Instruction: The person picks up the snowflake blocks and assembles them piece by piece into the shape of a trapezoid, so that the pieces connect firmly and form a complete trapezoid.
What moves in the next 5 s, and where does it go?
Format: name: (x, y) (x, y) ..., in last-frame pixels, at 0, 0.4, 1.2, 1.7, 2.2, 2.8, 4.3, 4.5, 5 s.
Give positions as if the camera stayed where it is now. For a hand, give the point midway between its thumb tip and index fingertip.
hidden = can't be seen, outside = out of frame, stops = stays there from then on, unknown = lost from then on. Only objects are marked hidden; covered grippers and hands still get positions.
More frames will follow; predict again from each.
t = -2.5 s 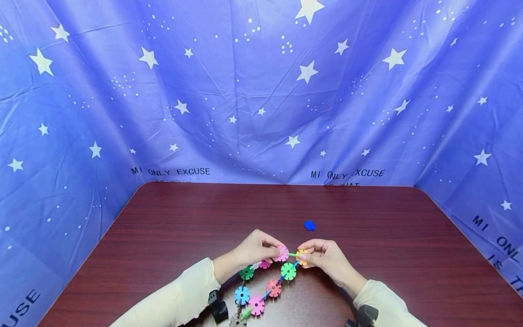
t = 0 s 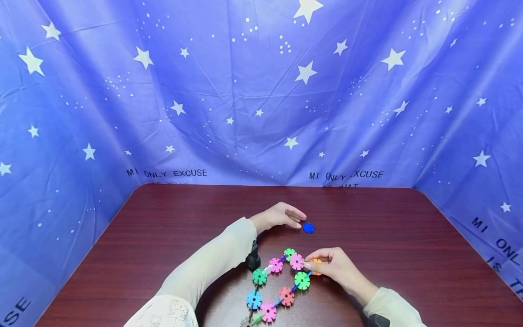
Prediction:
dark blue snowflake block: (308, 228) (308, 227) (303, 237) (290, 244) (277, 247) (280, 250) (283, 253) (281, 257) (288, 260)
left hand: (308, 224) (313, 228) (308, 239) (294, 248) (281, 249) (284, 253) (290, 256) (292, 260) (284, 255)
right hand: (308, 265) (312, 264) (309, 263) (307, 261) (302, 257) (303, 255) (304, 258) (303, 257) (299, 270)

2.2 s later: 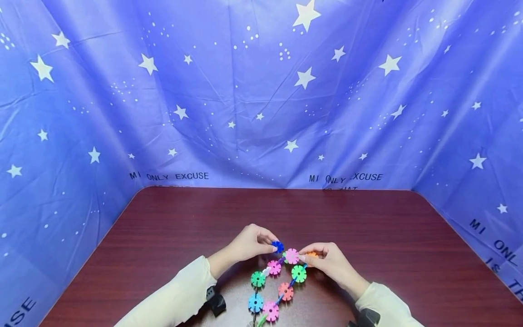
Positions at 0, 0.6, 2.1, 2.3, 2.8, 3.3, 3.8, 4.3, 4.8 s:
pink snowflake block: (292, 256) (293, 254) (293, 256) (293, 257) (298, 264) (297, 263) (296, 262) (298, 264) (300, 265)
dark blue snowflake block: (278, 247) (280, 251) (284, 254) (282, 257) (288, 260) (287, 260) (287, 259) (289, 259) (291, 259)
left hand: (282, 250) (285, 253) (290, 257) (292, 260) (285, 255) stops
right hand: (302, 257) (303, 256) (304, 258) (303, 257) (299, 270) (298, 270) (294, 262) stops

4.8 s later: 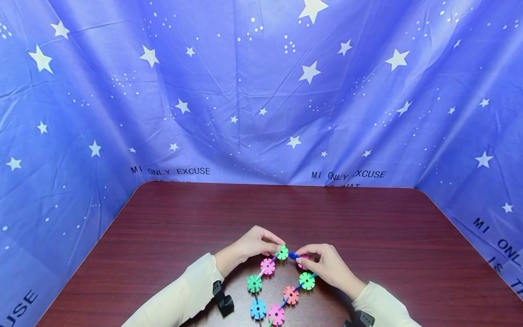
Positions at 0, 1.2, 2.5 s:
pink snowflake block: (302, 263) (302, 267) (304, 230)
dark blue snowflake block: (293, 256) (295, 260) (299, 222)
multicolored snowflake block assembly: (283, 285) (282, 288) (280, 231)
left hand: (287, 249) (290, 255) (261, 227)
right hand: (299, 261) (299, 263) (307, 226)

